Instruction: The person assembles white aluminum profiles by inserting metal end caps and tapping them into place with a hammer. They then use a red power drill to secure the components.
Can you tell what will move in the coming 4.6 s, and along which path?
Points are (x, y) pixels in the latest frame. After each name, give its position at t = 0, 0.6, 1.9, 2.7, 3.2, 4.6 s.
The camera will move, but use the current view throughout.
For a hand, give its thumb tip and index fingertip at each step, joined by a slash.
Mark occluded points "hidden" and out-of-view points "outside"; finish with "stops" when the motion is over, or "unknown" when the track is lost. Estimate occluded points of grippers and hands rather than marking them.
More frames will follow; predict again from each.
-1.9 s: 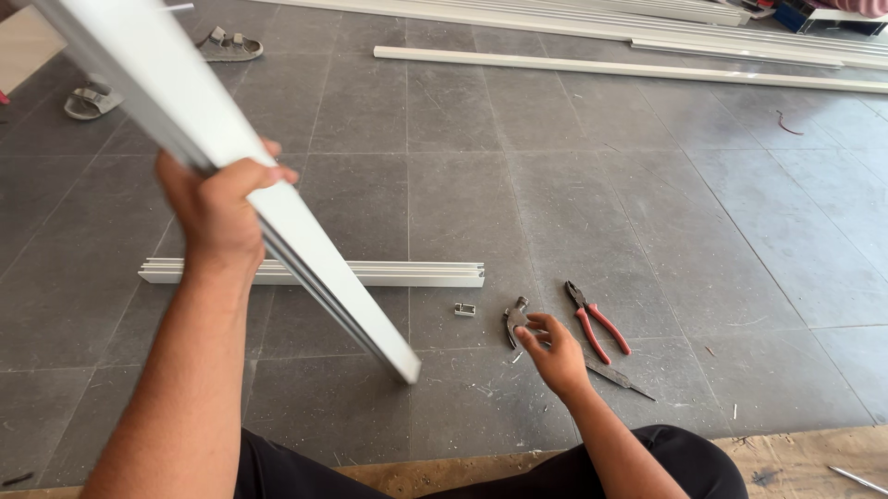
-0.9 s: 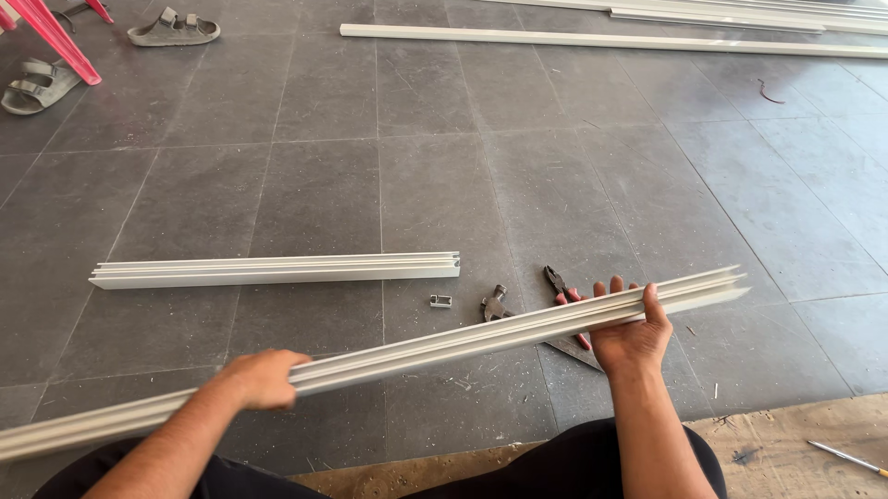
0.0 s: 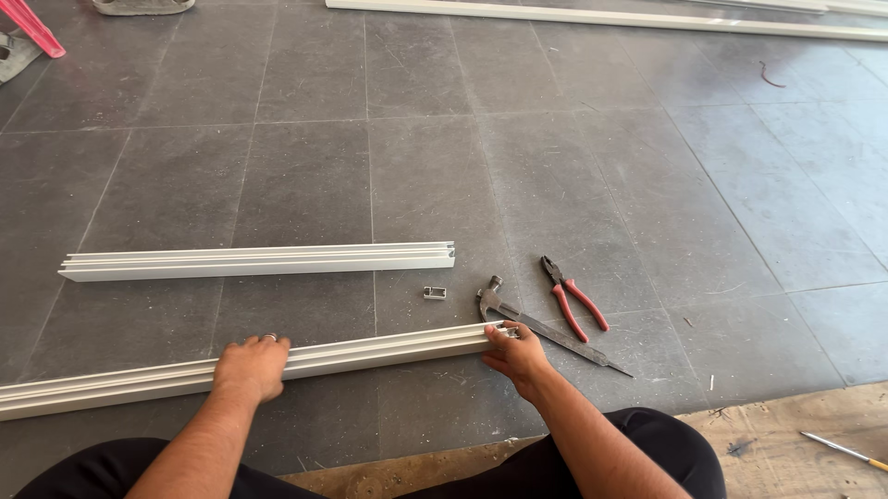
long white aluminum profile: (229, 370) (212, 374) (210, 373) (214, 371) (216, 373) (228, 370)
left hand: (278, 385)/(281, 351) (280, 383)/(285, 344) (319, 372)/(328, 345) (329, 378)/(326, 349) (330, 382)/(318, 356) (358, 379)/(356, 341)
right hand: (488, 327)/(495, 325) (489, 339)/(486, 329) (472, 360)/(470, 328) (465, 359)/(464, 328) (467, 359)/(464, 328) (479, 353)/(476, 342)

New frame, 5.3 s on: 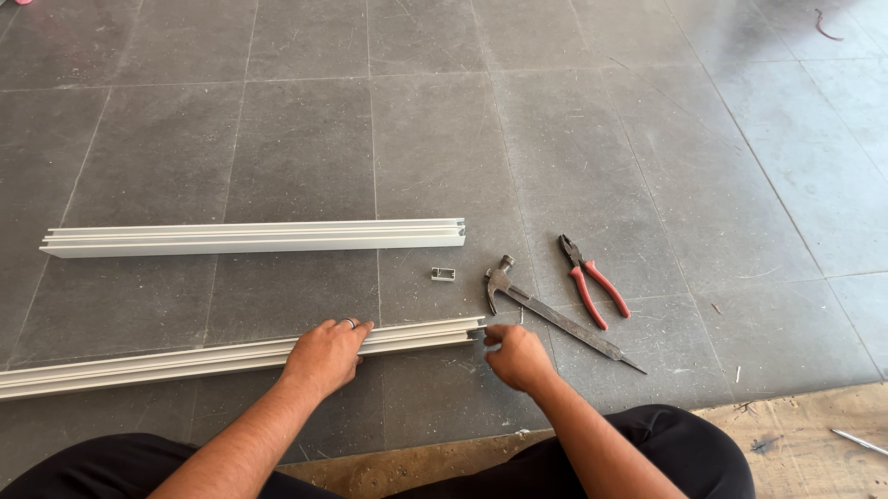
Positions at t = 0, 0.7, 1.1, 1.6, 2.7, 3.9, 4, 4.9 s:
small metal end cap: (443, 274) (443, 274) (443, 274) (443, 274) (448, 280) (467, 340) (468, 340) (463, 349)
left hand: (357, 362)/(365, 325) (358, 361)/(364, 325) (359, 363)/(347, 335) (357, 364)/(344, 337) (436, 277)/(435, 277) (464, 352)/(455, 329) (464, 354)/(457, 333) (463, 366)/(454, 343)
right hand: (489, 353)/(482, 332) (502, 345)/(498, 323) (499, 341)/(498, 317) (498, 341)/(497, 318) (482, 301)/(481, 272) (482, 353)/(485, 346) (484, 357)/(486, 351) (492, 347)/(492, 340)

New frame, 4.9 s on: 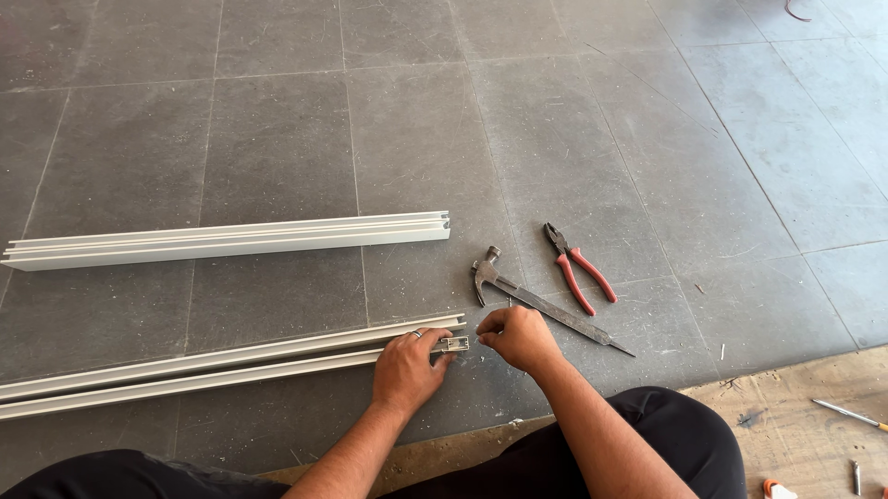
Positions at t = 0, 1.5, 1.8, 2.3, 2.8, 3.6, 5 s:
claw hammer: (533, 301) (533, 301) (530, 301) (521, 281) (519, 324) (505, 343) (515, 285)
small metal end cap: (454, 344) (455, 343) (458, 344) (458, 345) (457, 345) hidden (452, 317)
left hand: (454, 361)/(445, 338) (455, 361)/(445, 340) (455, 361)/(447, 340) (459, 361)/(449, 340) (458, 361)/(448, 340) (458, 359)/(440, 347) (452, 333)/(442, 316)
right hand: (482, 341)/(482, 334) (474, 314)/(473, 307) (512, 314)/(521, 284) (517, 286)/(527, 284) (499, 339)/(526, 346) (490, 346)/(513, 346) (494, 287)/(520, 307)

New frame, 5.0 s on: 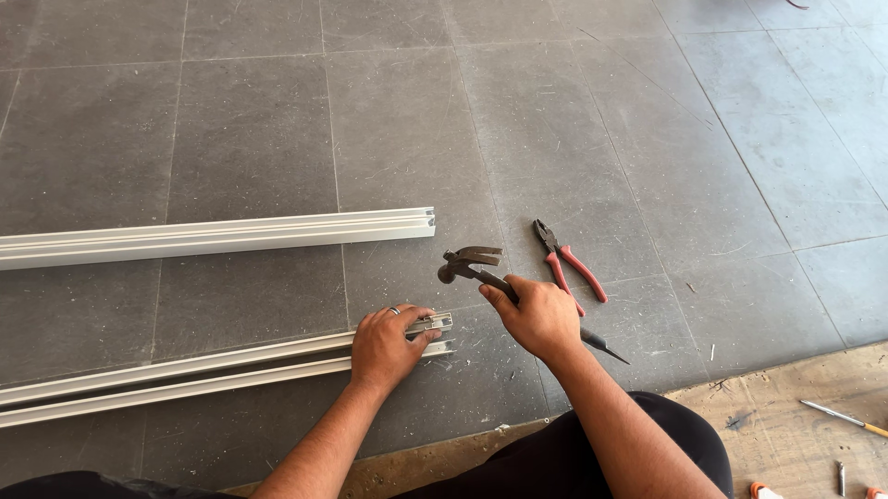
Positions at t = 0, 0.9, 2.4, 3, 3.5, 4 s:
long white aluminum profile: (194, 377) (181, 371) outside outside (330, 344) (11, 450)
claw hammer: (505, 288) (482, 319) (534, 309) stops
small metal end cap: (438, 322) (442, 325) hidden hidden (505, 341) (505, 341)
left hand: (438, 337)/(428, 318) (437, 337)/(423, 323) (256, 364)/(256, 355) (278, 340)/(272, 330) (270, 359)/(267, 333) unknown
right hand: (483, 291)/(510, 311) (466, 322)/(486, 323) (443, 375)/(442, 319) (461, 338)/(457, 303) (626, 273)/(649, 245) outside

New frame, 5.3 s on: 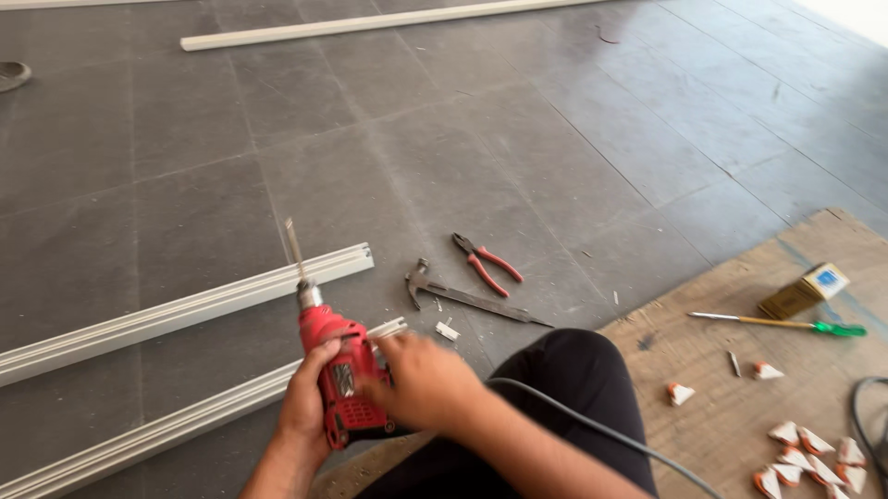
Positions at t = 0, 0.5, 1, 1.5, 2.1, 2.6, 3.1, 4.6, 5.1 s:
red power drill: (343, 371) (343, 374) (321, 405) (328, 424) (341, 406) (341, 408) (341, 425) (346, 414) (344, 428)
long screwdriver bit: (296, 248) (283, 264) (240, 331) (242, 324) (256, 332) (240, 355) (224, 377) stops
black chuck key: hidden outside outside hidden hidden hidden hidden outside (431, 289)
left hand: (335, 341)/(356, 337) (293, 313)/(327, 323) (286, 334)/(291, 347) (294, 347)/(288, 369) (301, 337)/(295, 357) (306, 336)/(309, 355) (307, 341)/(310, 363) (315, 339)/(321, 357) (326, 349)/(326, 375)
right hand: (357, 387)/(373, 330) (404, 424)/(386, 364) (381, 432)/(349, 374) (386, 453)/(342, 389) (383, 456)/(359, 389) (385, 450)/(356, 375) (640, 293)/(648, 282) outside (453, 304)/(447, 290)

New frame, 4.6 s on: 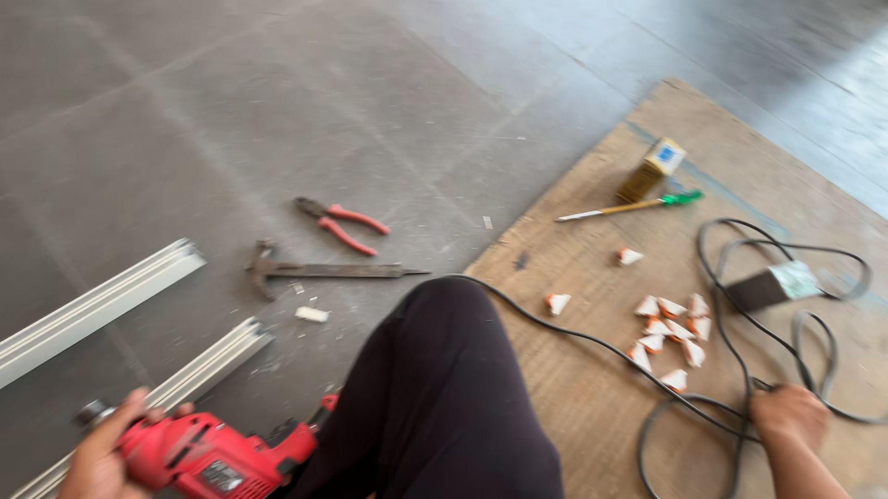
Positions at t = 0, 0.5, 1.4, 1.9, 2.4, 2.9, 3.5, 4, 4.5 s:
red power drill: (205, 457) (182, 489) (170, 469) (167, 467) (122, 460) (69, 468) (65, 481) (81, 476) (69, 478)
black chuck key: (763, 387) (221, 303) outside stops
left hand: (131, 392)/(146, 409) (125, 409)/(145, 435) (146, 381)/(161, 397) (140, 379)/(158, 395) (38, 380)/(63, 413) outside outside outside outside
right hand: (768, 382)/(780, 389) (291, 298)/(282, 283) (70, 360)/(64, 347) (67, 367)/(64, 347) (217, 489)/(158, 416) (197, 470)/(132, 414) (197, 457)/(135, 409) (211, 451)/(144, 414) (201, 454)/(120, 422)

